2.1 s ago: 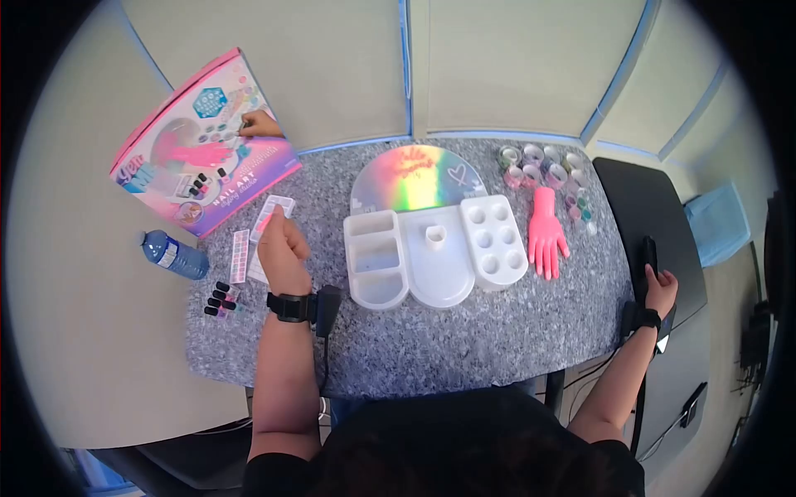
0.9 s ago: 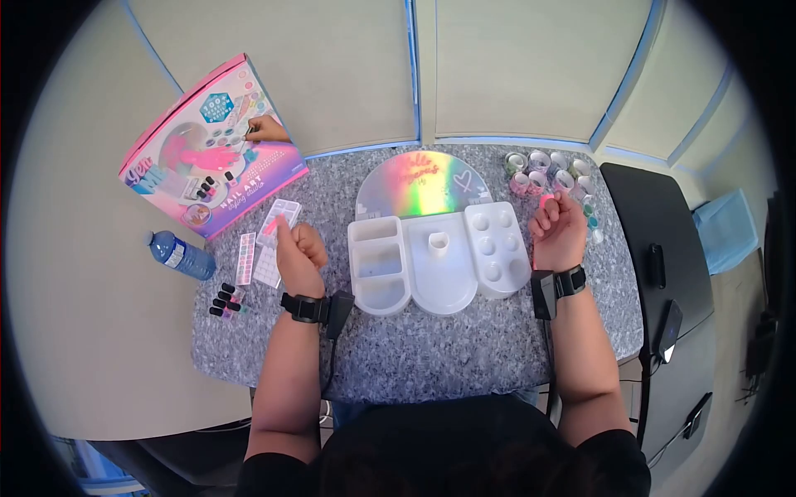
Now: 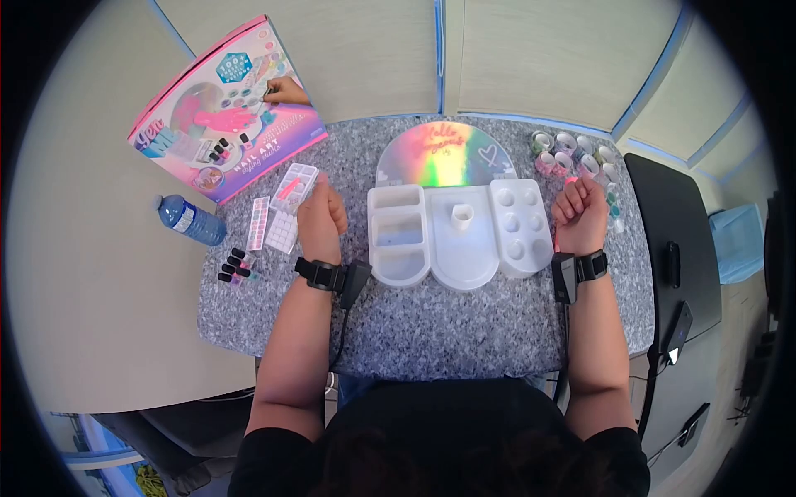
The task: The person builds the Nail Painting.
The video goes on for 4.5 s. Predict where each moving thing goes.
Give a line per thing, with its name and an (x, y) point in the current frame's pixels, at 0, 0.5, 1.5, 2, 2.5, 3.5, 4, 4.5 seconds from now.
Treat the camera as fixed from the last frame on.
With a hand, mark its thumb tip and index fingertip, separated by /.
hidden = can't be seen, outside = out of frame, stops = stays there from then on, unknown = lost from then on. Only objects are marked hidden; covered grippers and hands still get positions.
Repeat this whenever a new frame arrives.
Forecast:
left hand: (314, 170)/(321, 213) (325, 173)/(324, 214) (324, 174)/(325, 215) (324, 174)/(325, 215) (321, 173)/(323, 215) (319, 172)/(319, 213) (367, 197)/(374, 180) (377, 207)/(379, 176)

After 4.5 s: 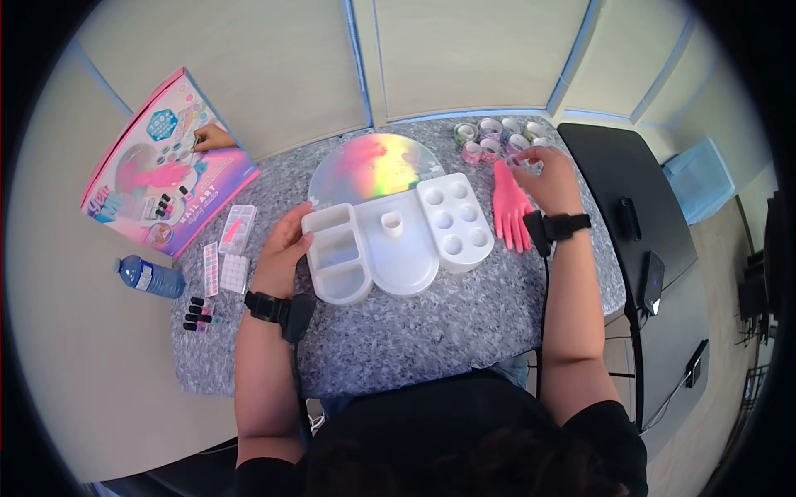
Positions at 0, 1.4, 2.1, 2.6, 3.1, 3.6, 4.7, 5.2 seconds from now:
purple glitter pot: (520, 163) (437, 195) stops
pink glitter pot: hidden hidden hidden hidden (512, 169) (449, 217) stops
teal glitter pot: (551, 182) (551, 182) (551, 182) (551, 182) (551, 182) (551, 182) (474, 207) (473, 210)
right hand: (520, 172)/(525, 161) (544, 170)/(549, 158) (466, 190)/(464, 177) (516, 173)/(519, 162) (508, 172)/(510, 162) (453, 220)/(449, 213) (481, 212)/(477, 198) (550, 197)/(546, 178)

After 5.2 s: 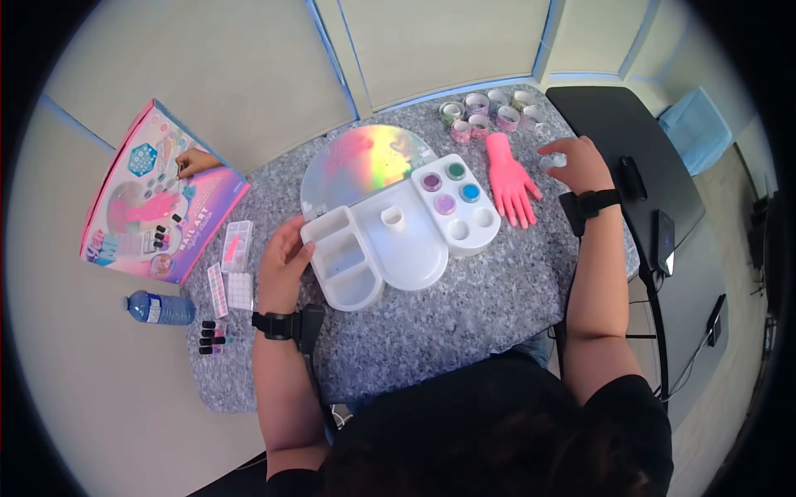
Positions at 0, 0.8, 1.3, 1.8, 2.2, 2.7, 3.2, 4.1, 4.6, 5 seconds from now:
light blue glitter pot: (549, 162) (457, 228) (452, 232) stops
white glitter pot: (560, 160) (560, 160) (569, 162) (487, 216) (486, 215) (485, 217) (477, 221) stops
large clear tray of fake nails: (236, 246) (236, 246) (236, 246) (236, 246) (236, 246) (236, 246) (236, 246) (240, 234) (252, 214) (251, 209)
right hand: (549, 166)/(541, 148) (469, 234)/(463, 217) (559, 167)/(560, 149) (495, 226)/(489, 204) (493, 224)/(485, 204) (490, 229)/(484, 208) (472, 204)/(473, 188) (492, 146)/(492, 141) (483, 155)/(485, 150) (481, 159)/(483, 156)

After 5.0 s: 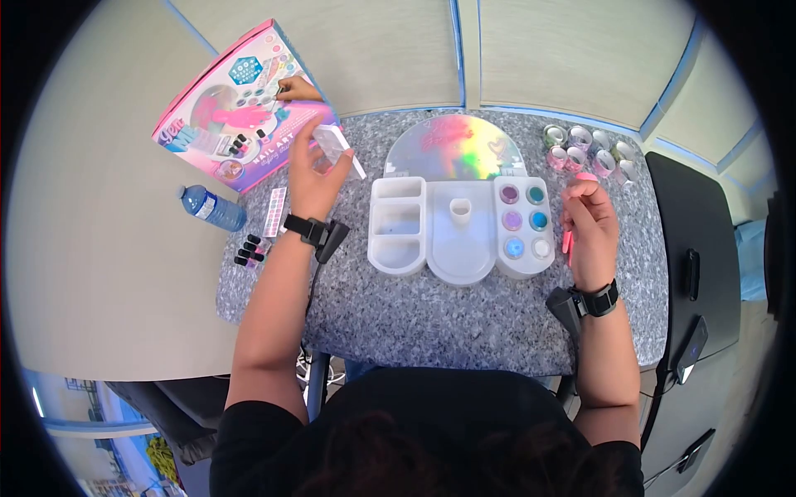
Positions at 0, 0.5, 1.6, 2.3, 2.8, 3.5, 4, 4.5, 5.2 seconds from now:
large clear tray of fake nails: (338, 152) (395, 163) stops
small clear tray of fake nails: (297, 221) (297, 221) (311, 221) (382, 177) (396, 183) stops
pink nail sticker strip: (275, 212) (275, 212) (275, 212) (275, 212) (275, 212) (292, 194) (342, 223) stops
transparent nail sticker sheet: hidden hidden (333, 198) (333, 198) (333, 198) (333, 198) (333, 198) (322, 206) (393, 168)
left hand: (351, 153)/(320, 116) (390, 163)/(380, 130) (311, 233)/(305, 198) (355, 176)/(351, 168) (378, 180)/(369, 175) (296, 204)/(283, 194) (334, 224)/(312, 195) (320, 221)/(306, 191) (374, 178)/(367, 164)

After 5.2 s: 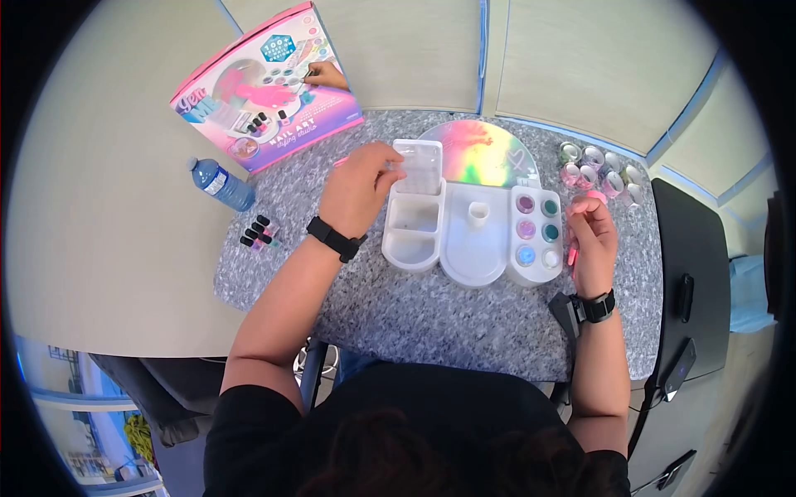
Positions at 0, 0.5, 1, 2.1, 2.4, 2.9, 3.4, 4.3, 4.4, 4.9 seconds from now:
pink nail sticker strip: (355, 215) (355, 215) (362, 210) (403, 176) stops
pink tweezers: (341, 162) (341, 162) (341, 162) (341, 162) (341, 162) (351, 158) (387, 145) (492, 236) (490, 236) (480, 244)
left hand: (398, 172)/(394, 158) (346, 203)/(348, 171) (345, 193)/(341, 184) (345, 189)/(337, 179) (349, 196)/(342, 183) (348, 166)/(341, 162) (375, 173)/(372, 161) (450, 242)/(450, 233) (450, 244)/(452, 233) (444, 235)/(442, 222)
right hand: (570, 210)/(573, 208) (573, 208)/(574, 207) (572, 209)/(574, 205) (571, 209)/(573, 206) (571, 208)/(573, 206) (571, 209)/(573, 206) (552, 221)/(552, 208) (493, 251)/(494, 230) (491, 251)/(493, 232) (479, 259)/(481, 240)

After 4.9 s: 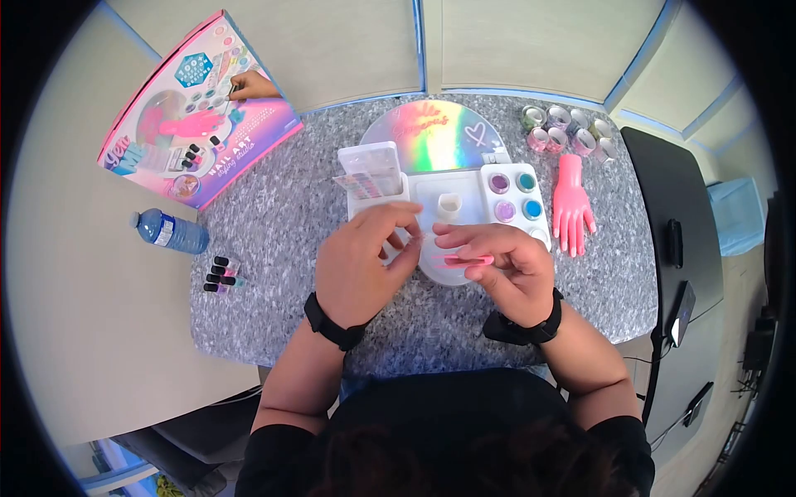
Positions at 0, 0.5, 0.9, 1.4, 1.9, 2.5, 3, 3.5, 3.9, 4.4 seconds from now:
white nail studio organizer with holographic mirror: (446, 204) (446, 204) (446, 204) (446, 204) (446, 204) (446, 204) (446, 204) (442, 197) (432, 188) (431, 187)
pink tweezers: (469, 261) (472, 241) (473, 232) (472, 230) (443, 227) (390, 191) (379, 196) stops
left hand: (417, 242)/(413, 228) (419, 247)/(424, 233) (421, 237)/(420, 226) (423, 236)/(425, 224) (417, 221)/(414, 210) (299, 162)/(318, 154) (316, 163)/(336, 158) (319, 163)/(333, 162) (300, 158)/(327, 157) (288, 160)/(316, 150)
right hand: (464, 266)/(464, 245) (476, 253)/(472, 231) (474, 240)/(479, 217) (470, 240)/(476, 218) (448, 219)/(461, 203) (406, 174)/(406, 166) (440, 198)/(447, 168) (515, 265)/(543, 214) (511, 254)/(534, 205) (552, 130)/(554, 116)

